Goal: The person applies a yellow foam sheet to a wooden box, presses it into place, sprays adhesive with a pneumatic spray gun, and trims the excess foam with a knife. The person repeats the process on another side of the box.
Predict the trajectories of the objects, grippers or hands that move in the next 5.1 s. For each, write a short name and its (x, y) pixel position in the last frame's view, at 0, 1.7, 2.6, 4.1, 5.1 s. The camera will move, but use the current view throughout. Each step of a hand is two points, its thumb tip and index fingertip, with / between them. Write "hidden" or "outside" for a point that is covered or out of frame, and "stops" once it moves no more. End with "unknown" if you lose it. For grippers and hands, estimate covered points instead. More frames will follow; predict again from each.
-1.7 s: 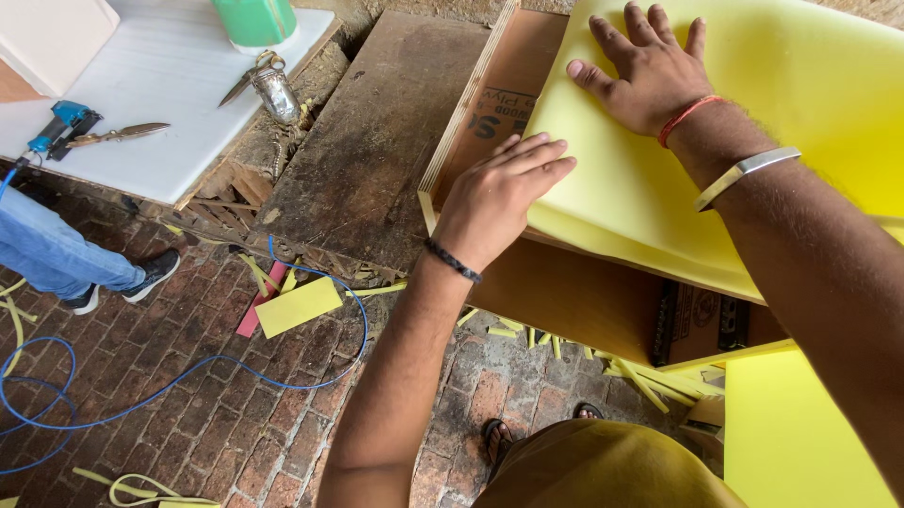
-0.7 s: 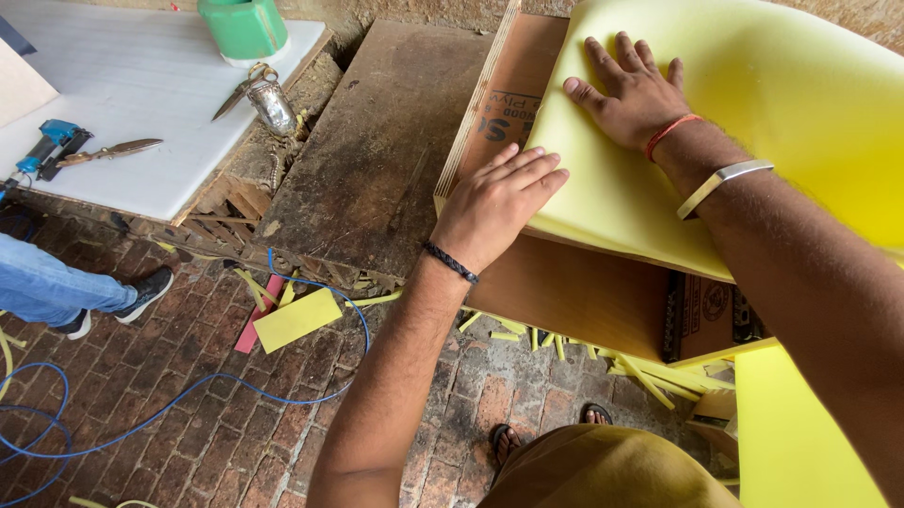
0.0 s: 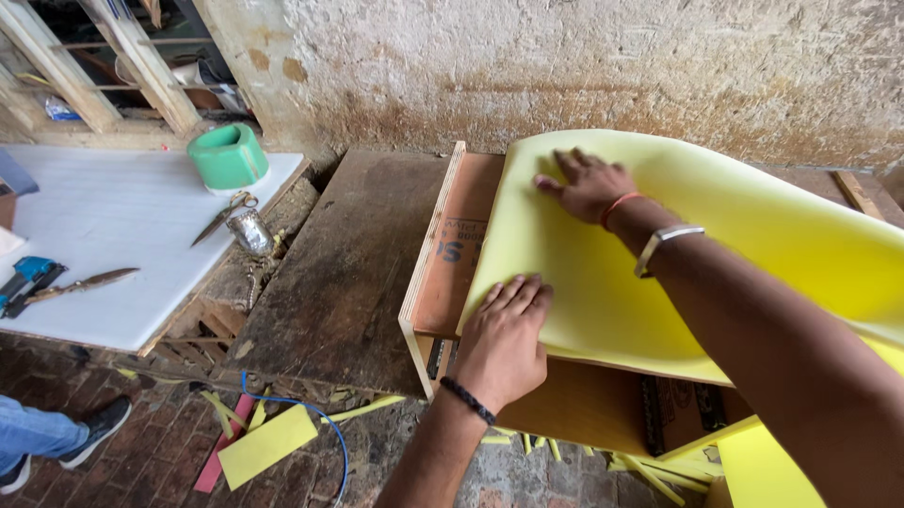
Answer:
large yellow foam sheet: (671, 261) (795, 261) (698, 252) (660, 248) (615, 279)
left hand: (531, 332)/(543, 285) (521, 298)/(509, 283) (511, 301)/(540, 263) (437, 286)/(462, 255) (477, 324)/(506, 280)
right hand: (532, 180)/(554, 148) outside/(868, 65) (835, 354)/(790, 257) (761, 253)/(724, 234) (557, 172)/(565, 170)

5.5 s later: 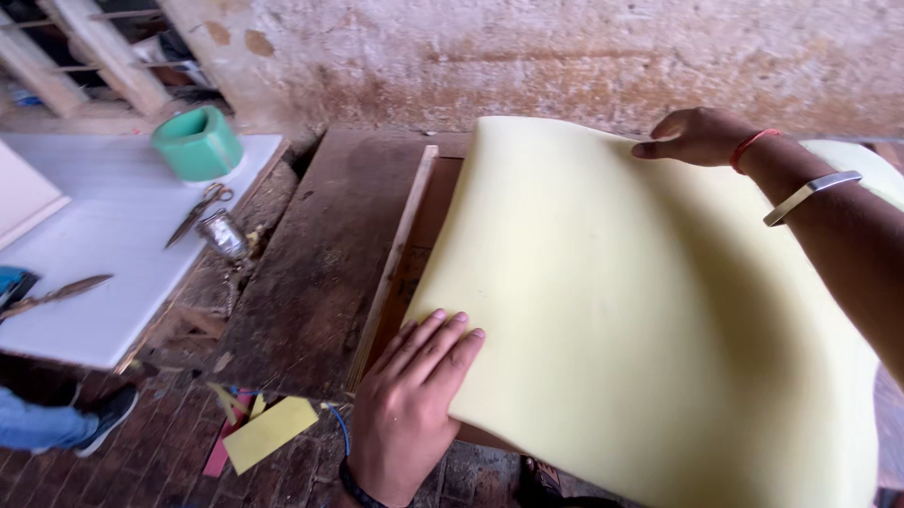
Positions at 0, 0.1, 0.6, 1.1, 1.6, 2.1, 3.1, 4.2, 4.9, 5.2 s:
large yellow foam sheet: (643, 303) (647, 319) (687, 353) (707, 300) (707, 284) (627, 266) (529, 275) (527, 263) (535, 260) (553, 258)
left hand: (438, 367)/(478, 328) (451, 398)/(485, 330) (678, 452)/(716, 420) (698, 299)/(747, 268) (597, 323)/(636, 294) (462, 326)/(482, 295) (411, 361)/(360, 311) (416, 380)/(427, 355) (420, 379)/(427, 352) (433, 408)/(421, 342)
right hand: (640, 154)/(662, 138) (703, 173)/(737, 156) (862, 450)/(882, 333) outside outside (777, 332)/(720, 291) (438, 360)/(415, 323) (439, 325)/(423, 285) (424, 298)/(411, 278) (426, 298)/(411, 281)

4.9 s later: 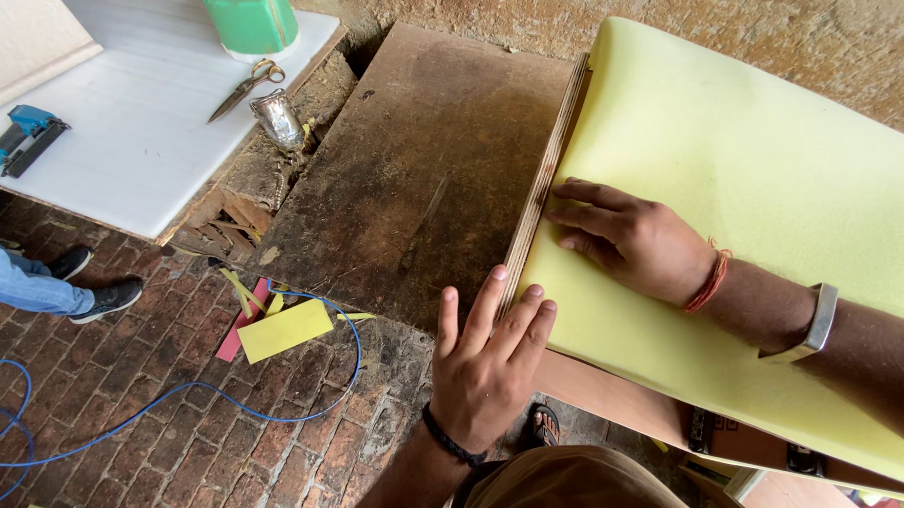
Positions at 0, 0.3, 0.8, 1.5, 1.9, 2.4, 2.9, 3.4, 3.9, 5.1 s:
large yellow foam sheet: (727, 226) (756, 228) (719, 233) (672, 222) (668, 218) (666, 227) (686, 217) (716, 236) (754, 237) (757, 269)
left hand: (535, 328)/(549, 301) (555, 363)/(552, 290) (698, 287)/(653, 185) (671, 199)/(610, 123) (659, 160)/(597, 92) (652, 152)/(590, 87) (658, 159)/(596, 93) (510, 225)/(514, 190) (509, 263)/(515, 217) (512, 273)/(520, 230)
right hand: (563, 242)/(550, 216) (561, 242)/(546, 220) (615, 52)/(586, 19) (571, 42)/(572, 36) (577, 55)/(579, 49) (569, 67)/(572, 57) (595, 82)/(581, 60) (573, 118)/(586, 80) (573, 144)/(586, 105) (537, 364)/(571, 261)

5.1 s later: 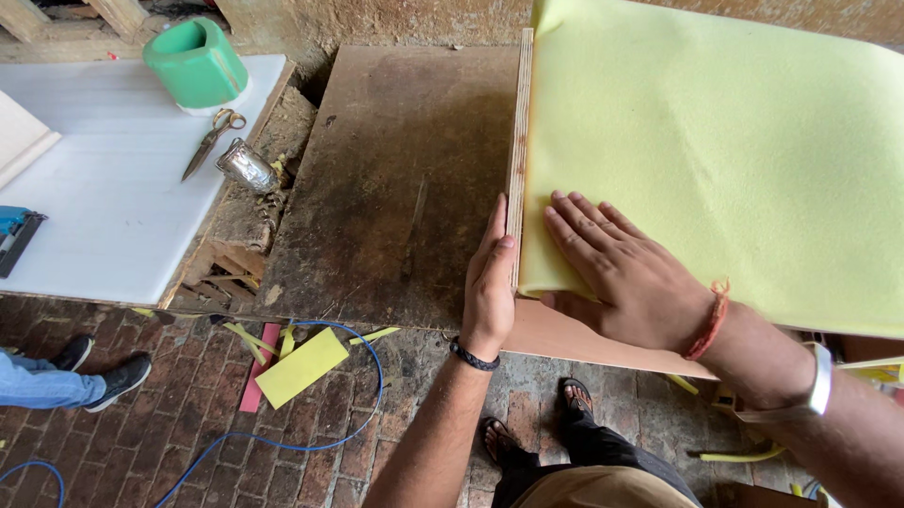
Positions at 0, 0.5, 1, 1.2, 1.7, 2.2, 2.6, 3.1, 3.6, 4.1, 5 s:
large yellow foam sheet: (720, 169) (717, 181) (702, 197) (706, 201) (721, 182) (728, 179) (712, 190) (722, 179) (705, 178) (703, 176) (648, 176)
left hand: (505, 237)/(504, 198) (505, 244)/(506, 200) (506, 246)/(503, 205) (507, 247)/(503, 205) (505, 246)/(505, 202) (505, 248)/(505, 202) (520, 207)/(503, 173) (524, 204)/(506, 168) (519, 210)/(508, 171) (699, 315)/(672, 245) (823, 348)/(834, 256)
right hand: (549, 311)/(557, 210) (533, 320)/(536, 219) (551, 326)/(536, 263) (553, 319)/(535, 261) (541, 262)/(534, 205) (534, 172)/(524, 131) (537, 78)/(536, 46) (534, 80)/(541, 40) (578, 260)/(567, 190) (841, 354)/(856, 259) outside

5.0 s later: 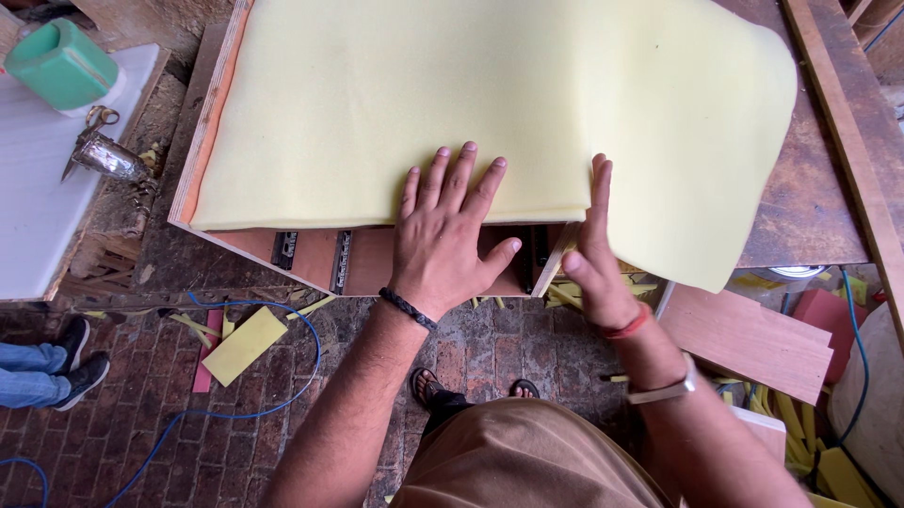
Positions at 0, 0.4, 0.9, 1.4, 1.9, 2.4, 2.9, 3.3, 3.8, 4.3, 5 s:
large yellow foam sheet: (487, 113) (476, 89) (426, 88) stops
metal spray gun with cup: (113, 159) (113, 159) (113, 159) (113, 159) (113, 159) (129, 159) (66, 130) outside (11, 55) outside outside
blue air hose: (316, 360) (316, 360) (316, 360) (316, 360) (316, 360) (316, 360) (201, 290) (130, 309) (325, 316) (442, 280) (400, 241)
left hand: (516, 242)/(498, 156) (513, 241)/(493, 158) (186, 264)/(124, 225) (63, 329)/outside (35, 297)/outside (58, 276)/(42, 262) (92, 258)/(79, 247) (105, 247)/(107, 267) (146, 249)/(156, 233) (249, 310)/(255, 311) (254, 280)/(252, 284)
right hand: (563, 260)/(610, 158) (565, 236)/(603, 145) (269, 317)/(198, 216) (100, 281)/(83, 222) (128, 216)/(144, 180) (132, 182)/(158, 136) (71, 157)/(105, 101) outside/(15, 102) (54, 171)/(78, 103) (290, 3)/(293, 9) outside

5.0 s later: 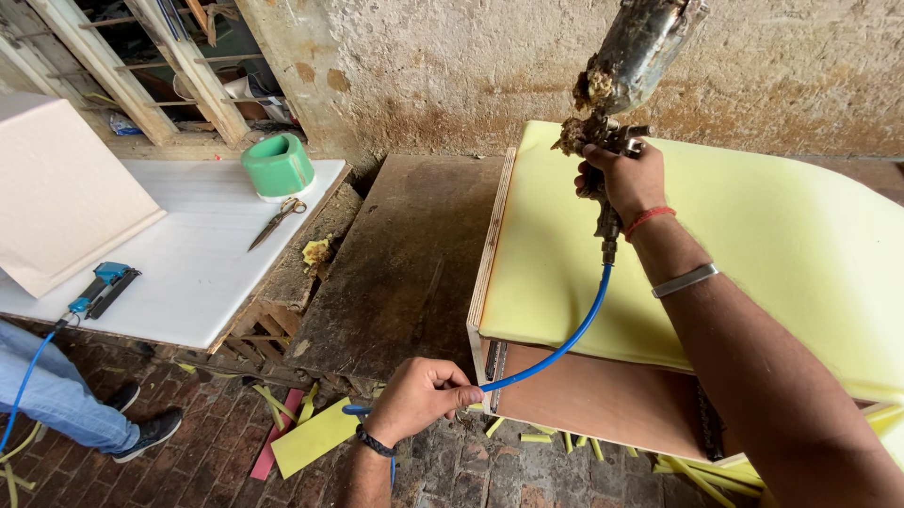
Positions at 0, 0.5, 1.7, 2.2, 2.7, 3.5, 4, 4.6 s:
metal spray gun with cup: (614, 113) (605, 229) (573, 128) (573, 167) (589, 299) (460, 215) (336, 240) (328, 255)
blue air hose: (537, 370) (561, 481) (563, 391) (567, 433) outside (495, 427) (344, 431) (338, 422)
left hand: (480, 395)/(469, 397) (468, 467)/(455, 447) (453, 405)/(443, 395) (448, 434)/(440, 413) outside/(457, 475) (349, 429)/(343, 405) (238, 429)/(233, 408) (227, 370)/(231, 364)
right hand: (587, 149)/(589, 152) (595, 274)/(593, 272) (563, 173)/(576, 154) (568, 216)/(574, 200) (594, 351)/(593, 343) (471, 244)/(475, 219) (333, 280)/(355, 260) (323, 290)/(347, 274)

